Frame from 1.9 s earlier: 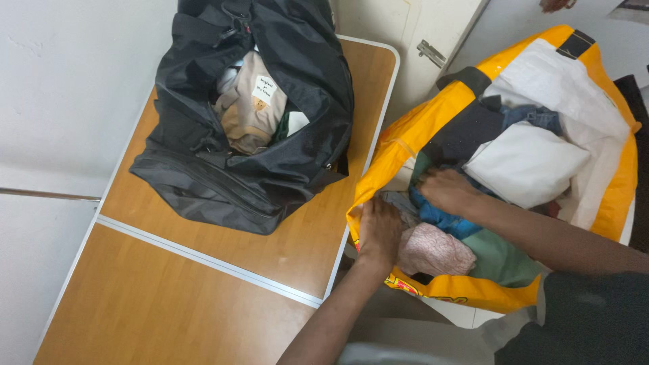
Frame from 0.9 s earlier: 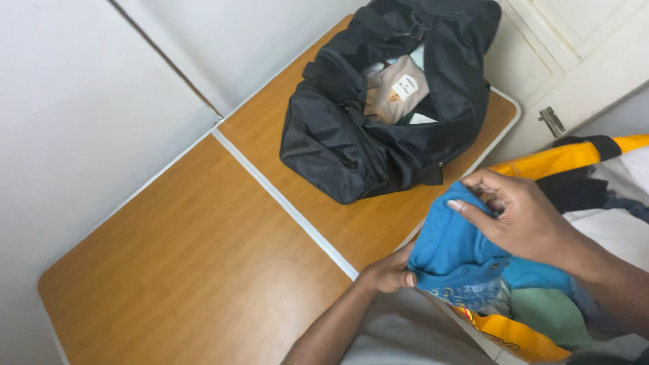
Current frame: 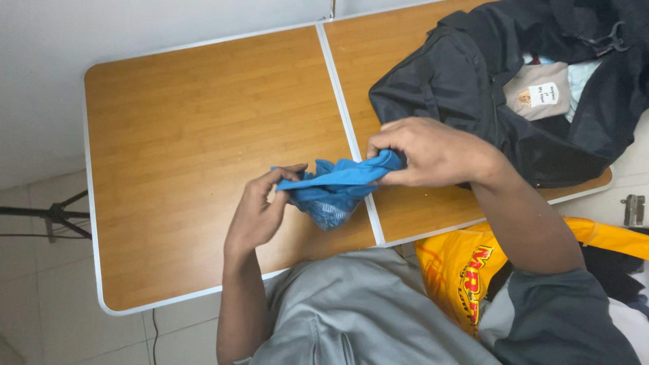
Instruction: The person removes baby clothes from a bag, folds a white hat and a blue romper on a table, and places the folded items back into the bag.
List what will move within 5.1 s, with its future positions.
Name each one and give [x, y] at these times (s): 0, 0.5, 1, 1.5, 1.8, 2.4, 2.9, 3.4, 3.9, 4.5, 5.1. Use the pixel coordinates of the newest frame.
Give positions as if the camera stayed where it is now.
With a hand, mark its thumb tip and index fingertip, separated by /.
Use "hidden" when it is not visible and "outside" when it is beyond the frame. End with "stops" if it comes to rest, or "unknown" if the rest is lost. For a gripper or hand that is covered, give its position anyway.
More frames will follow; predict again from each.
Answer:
blue embroidered baby romper: [335, 188] [311, 168] [294, 168] [286, 143] [285, 120] [289, 137] [291, 129] [288, 134] [285, 134] [278, 133] [274, 120]
left hand: [289, 190]/[299, 180] [255, 182]/[233, 162] [202, 129]/[183, 109] [218, 98]/[207, 82] [283, 136]/[269, 108] [243, 100]/[226, 99] [243, 91]/[247, 96] [250, 95]/[252, 100] [243, 110]/[225, 102] [265, 181]/[256, 154] [261, 163]/[257, 142]
right hand: [379, 189]/[386, 169] [365, 161]/[354, 120] [400, 136]/[394, 115] [319, 89]/[328, 63] [299, 115]/[307, 85] [308, 89]/[325, 73] [316, 73]/[313, 79] [301, 82]/[303, 88] [315, 94]/[324, 77] [313, 168]/[307, 151] [309, 159]/[299, 137]

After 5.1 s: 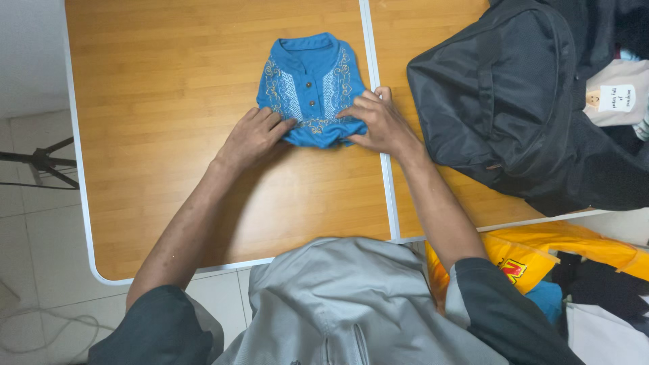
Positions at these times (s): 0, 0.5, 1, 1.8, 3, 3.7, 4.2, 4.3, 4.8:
blue embroidered baby romper: [311, 93] [313, 113] [313, 122] [312, 105] [314, 172] [314, 170] [319, 158] [319, 154] [335, 201]
left hand: [290, 141]/[289, 118] [281, 179]/[290, 165] [283, 124]/[272, 122] [276, 69]/[275, 73] [281, 151]/[272, 145] [284, 151]/[275, 146] [280, 142]/[268, 138] [281, 141]/[268, 135] [277, 187]/[290, 165]
right hand: [345, 144]/[338, 118] [356, 170]/[349, 160] [343, 141]/[343, 132] [341, 68]/[340, 57] [346, 150]/[349, 139] [348, 146]/[349, 138] [354, 136]/[348, 124] [360, 134]/[354, 120] [388, 173]/[376, 173]

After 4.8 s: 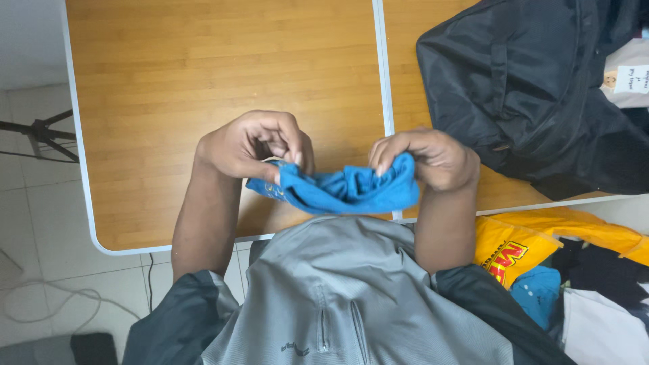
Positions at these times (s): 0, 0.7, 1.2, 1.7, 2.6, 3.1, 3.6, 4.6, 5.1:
blue embroidered baby romper: [340, 188] [355, 122] [324, 131] [321, 133] [315, 127] [291, 132] [293, 130] [312, 161] [322, 150]
left hand: [278, 171]/[292, 147] [299, 136]/[324, 101] [284, 171]/[301, 158] [314, 178]/[303, 160] [352, 165]/[346, 154] [290, 166]/[274, 148] [303, 186]/[300, 154] [292, 115]/[288, 95] [323, 132]/[301, 98]
right hand: [397, 159]/[384, 159] [421, 114]/[399, 94] [362, 175]/[345, 156] [350, 183]/[344, 160] [350, 104]/[358, 94] [271, 110]/[276, 89] [304, 114]/[286, 108] [344, 136]/[312, 126] [320, 158]/[316, 147]

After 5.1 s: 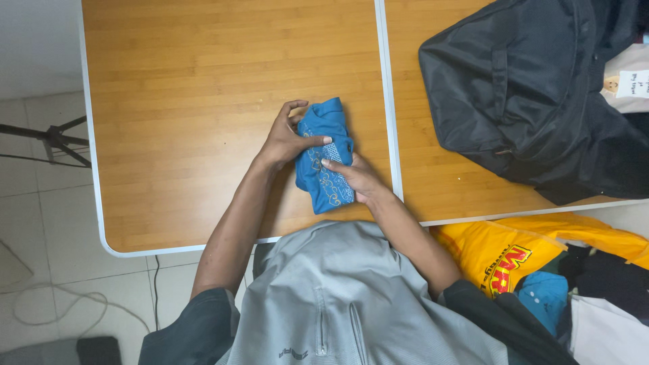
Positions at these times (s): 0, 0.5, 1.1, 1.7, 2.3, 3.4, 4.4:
blue embroidered baby romper: [326, 155] [337, 145] [356, 147] [429, 138] outside [582, 83] [485, 195]
black duffel bag: [552, 93] [552, 93] [552, 93] [552, 93] [552, 93] [530, 132] [541, 126]
left hand: [327, 137]/[305, 103] [328, 121]/[311, 111] [345, 168]/[329, 149] [388, 190]/[387, 171] [559, 132]/outside [359, 181]/[383, 163] [453, 226]/[446, 210]
right hand: [323, 163]/[319, 152] [331, 154]/[330, 149] [370, 140]/[350, 136] [443, 116]/[446, 94] outside [560, 101]/[603, 54] [477, 186]/[453, 171]

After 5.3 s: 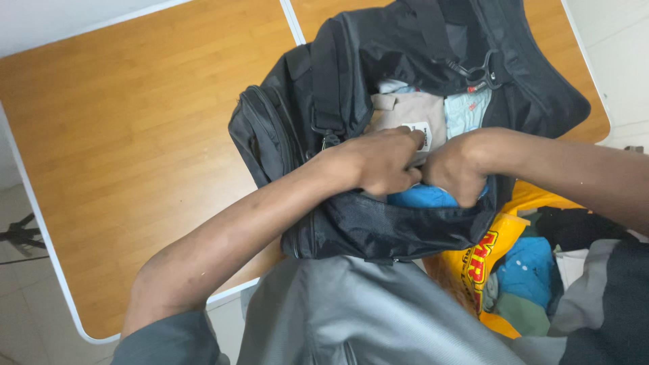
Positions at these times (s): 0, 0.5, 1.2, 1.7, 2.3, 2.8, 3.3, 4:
blue embroidered baby romper: [428, 196] [438, 177] [433, 166] [460, 128] [457, 155] [556, 112] stops
black duffel bag: [406, 132] [406, 132] [406, 132] [406, 132] [378, 149] [380, 141] [374, 138] [397, 129]
left hand: [421, 177]/[418, 150] [431, 195]/[433, 177] [417, 190]/[409, 164] [401, 163]/[448, 152] [426, 189]/[457, 178] [382, 148]/[394, 111] [290, 256]/[262, 179] [331, 227]/[321, 176]
right hand: [469, 196]/[459, 191] [472, 183]/[473, 166] [468, 142]/[460, 134] [475, 122]/[479, 116] [490, 181]/[521, 165] [463, 130]/[477, 96] [484, 104]/[518, 67] [533, 69]/[555, 65]

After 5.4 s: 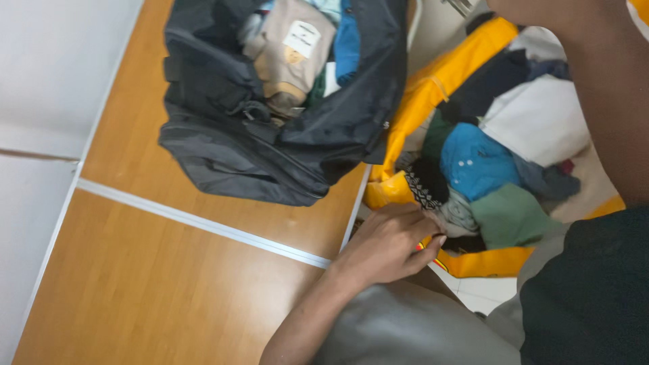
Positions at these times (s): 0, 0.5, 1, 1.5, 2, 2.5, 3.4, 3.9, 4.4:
white patterned baby hat: [537, 120] [577, 113] [545, 98] [406, 189] [174, 304] [119, 315] [138, 286] [151, 279] [163, 294]
left hand: [437, 243]/[428, 236] [505, 211]/[494, 190] [498, 206]/[490, 175] [388, 210]/[341, 154] [166, 304]/[116, 276] outside [178, 296]/[149, 299] [163, 303]/[154, 315] outside/[147, 360]

